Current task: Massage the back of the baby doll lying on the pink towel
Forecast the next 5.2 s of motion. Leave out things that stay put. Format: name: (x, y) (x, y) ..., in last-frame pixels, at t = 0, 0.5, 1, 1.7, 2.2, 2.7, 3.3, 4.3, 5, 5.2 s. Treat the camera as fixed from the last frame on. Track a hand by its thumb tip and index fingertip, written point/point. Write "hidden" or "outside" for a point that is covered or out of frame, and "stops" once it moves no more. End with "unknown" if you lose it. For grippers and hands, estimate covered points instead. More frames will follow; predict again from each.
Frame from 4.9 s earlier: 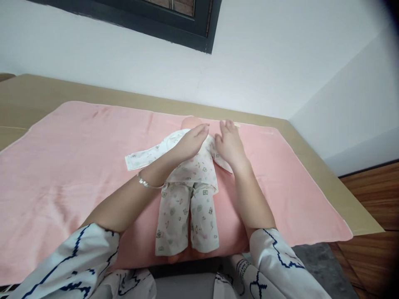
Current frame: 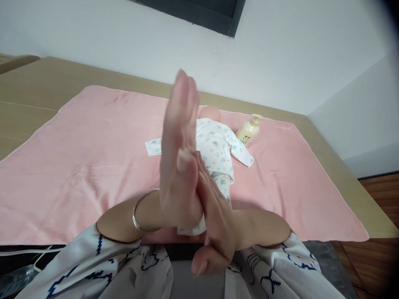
baby doll in white patterned pajamas: (210, 163) (210, 163) (192, 167) (202, 154) (205, 154) (208, 155) (208, 157) stops
left hand: (197, 146)/(208, 65) (198, 123)/(195, 111) (195, 133)/(199, 126) (197, 134)/(200, 127) (200, 137)/(202, 128) (205, 136)/(202, 126) (206, 141)/(204, 131) (204, 139)/(201, 129) (207, 143)/(203, 132) (209, 144)/(205, 135)
right hand: (185, 274)/(210, 173) (217, 147)/(208, 136) (202, 144)/(195, 136) (205, 139)/(208, 127) (209, 138)/(211, 128) (209, 139)/(211, 129) (211, 136)/(213, 128) (212, 142)/(208, 140) (209, 138)/(211, 126) (211, 139)/(213, 129)

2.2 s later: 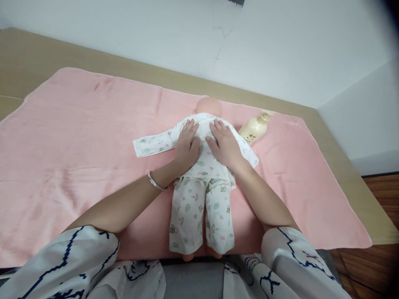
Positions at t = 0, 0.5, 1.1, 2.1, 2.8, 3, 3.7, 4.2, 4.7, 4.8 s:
left hand: (198, 136)/(200, 125) (204, 135)/(201, 122) (205, 140)/(203, 129) (203, 138)/(199, 125) (206, 144)/(202, 130) (208, 145)/(205, 133) (209, 141)/(208, 131) (212, 146)/(206, 132) (213, 142)/(206, 126) (212, 141)/(205, 127)
right hand: (209, 137)/(211, 124) (208, 138)/(211, 126) (211, 135)/(214, 125) (212, 143)/(207, 139) (209, 137)/(212, 122) (211, 138)/(213, 126) (212, 136)/(217, 125) (211, 136)/(215, 122) (215, 142)/(212, 131) (213, 138)/(213, 127)

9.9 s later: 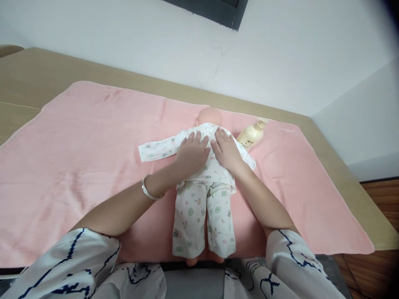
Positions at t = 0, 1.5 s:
left hand: (206, 148)/(206, 137) (193, 137)/(199, 133)
right hand: (212, 141)/(214, 131) (206, 148)/(206, 134)

